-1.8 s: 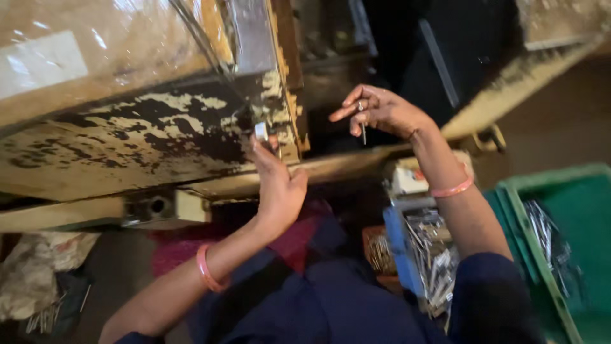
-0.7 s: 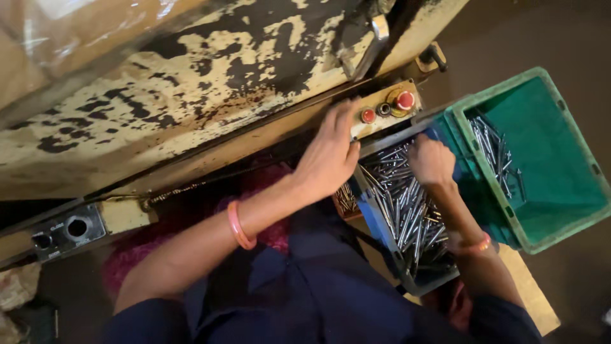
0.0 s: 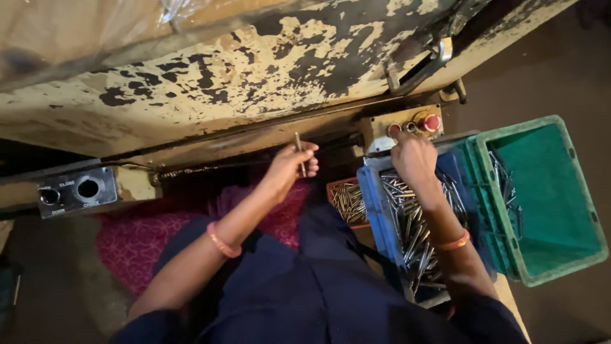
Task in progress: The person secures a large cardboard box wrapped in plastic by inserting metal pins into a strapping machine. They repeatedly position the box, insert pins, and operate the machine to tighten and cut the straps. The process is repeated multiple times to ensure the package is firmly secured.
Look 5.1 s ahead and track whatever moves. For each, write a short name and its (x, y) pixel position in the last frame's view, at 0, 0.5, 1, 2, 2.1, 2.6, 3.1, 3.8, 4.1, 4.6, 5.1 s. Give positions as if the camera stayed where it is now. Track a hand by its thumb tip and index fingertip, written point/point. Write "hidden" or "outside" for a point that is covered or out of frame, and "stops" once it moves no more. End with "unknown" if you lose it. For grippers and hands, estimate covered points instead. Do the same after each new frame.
metal pin: (301, 155) (34, 15) outside outside outside outside outside outside outside outside outside
left hand: (307, 151)/(314, 150) (71, 57)/(97, 52) outside outside outside outside outside outside outside outside outside
right hand: (399, 146)/(393, 134) (463, 58)/(450, 49) outside outside outside outside outside outside outside outside outside

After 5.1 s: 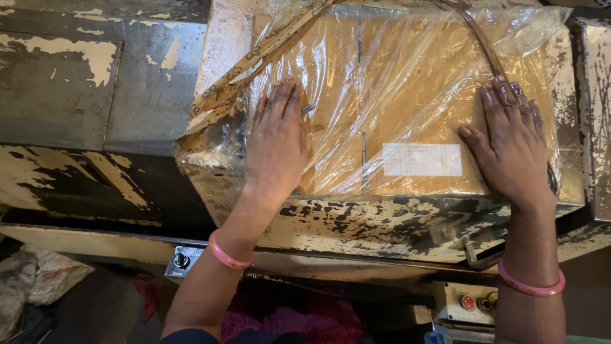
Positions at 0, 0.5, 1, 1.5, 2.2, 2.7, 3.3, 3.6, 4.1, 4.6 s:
sliding machine door with plastic-wrapped cardboard cover: (373, 150) (373, 150) (373, 150) (373, 150) (373, 150) (373, 150) (373, 150) (373, 150) (373, 150) (334, 158)
metal pin: (306, 109) (306, 109) (306, 110) (304, 109) (307, 109) (306, 109) (307, 110) (302, 113) (412, 212) (510, 302)
left hand: (302, 121)/(292, 85) (300, 124)/(292, 85) (300, 126)/(292, 87) (297, 125)/(289, 85) (297, 127)/(290, 87) (297, 128)/(290, 86) (301, 127)/(294, 88) (298, 125)/(293, 89) (402, 248)/(428, 224) (485, 268)/(478, 250)

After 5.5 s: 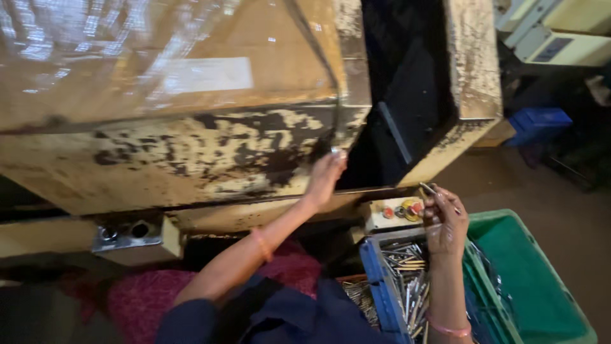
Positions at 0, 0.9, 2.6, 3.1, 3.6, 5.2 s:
sliding machine door with plastic-wrapped cardboard cover: (148, 81) outside outside outside outside (79, 88)
metal pin: (438, 197) (282, 68) hidden hidden hidden hidden
metal pin: hidden (253, 41) hidden hidden hidden (341, 151)
black rotary switch knob: (108, 233) (108, 233) (102, 260) (105, 267) (107, 277) hidden
left hand: (342, 154)/(343, 166) (192, 185)/(202, 205) (102, 262)/(92, 257) (115, 278)/(108, 267) (113, 287)/(110, 281) (269, 206)/(232, 175)
right hand: (441, 196)/(439, 192) (272, 58)/(271, 52) unknown

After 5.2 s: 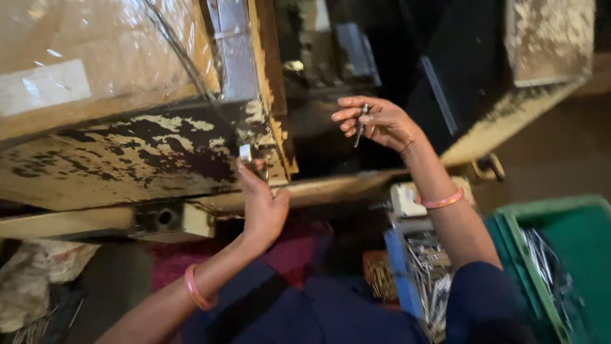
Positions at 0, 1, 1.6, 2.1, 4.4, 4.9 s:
sliding machine door with plastic-wrapped cardboard cover: (86, 86) (307, 104) (284, 86) stops
metal pin: hidden hidden hidden (370, 235) (187, 56) (191, 57)
left hand: (283, 190)/(242, 159) (425, 198)/(417, 144) (369, 230)/(376, 193) (373, 229)/(386, 231) (181, 72)/(168, 21) (186, 68)/(172, 24)
right hand: (362, 119)/(343, 104) (432, 268)/(443, 263) (422, 272)/(422, 268) (389, 244)/(388, 236) (383, 9)/outside (378, 8)/outside

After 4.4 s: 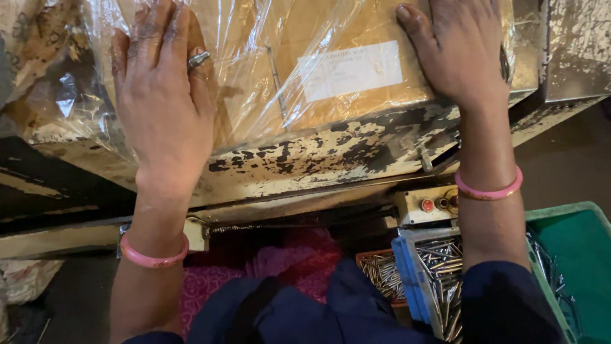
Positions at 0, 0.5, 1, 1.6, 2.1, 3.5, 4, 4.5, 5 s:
metal pin: (198, 60) (200, 60) (203, 62) (210, 62) stops
left hand: (189, 78)/(178, 19) (194, 72)/(179, 22) (207, 69)/(178, 18) (215, 70)/(185, 13) stops
right hand: (415, 16)/(428, 1) (411, 15)/outside (402, 12)/outside (403, 11)/outside stops

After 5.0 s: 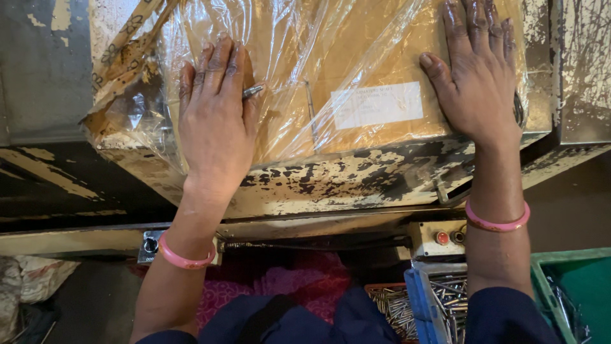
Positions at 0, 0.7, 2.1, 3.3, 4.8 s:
sliding machine door with plastic-wrapped cardboard cover: (322, 104) (322, 104) (322, 104) (285, 105) (20, 90)
metal pin: (251, 92) (252, 91) (250, 96) (489, 224) (322, 95)
left hand: (252, 97)/(236, 50) (254, 97)/(236, 48) (255, 100)/(239, 54) (466, 186)/(466, 184) (218, 191)/(233, 205)
right hand: (424, 54)/(451, 3) (424, 55)/(451, 3) (424, 64)/(457, 11) (479, 227)/(471, 217) (320, 92)/(316, 87)

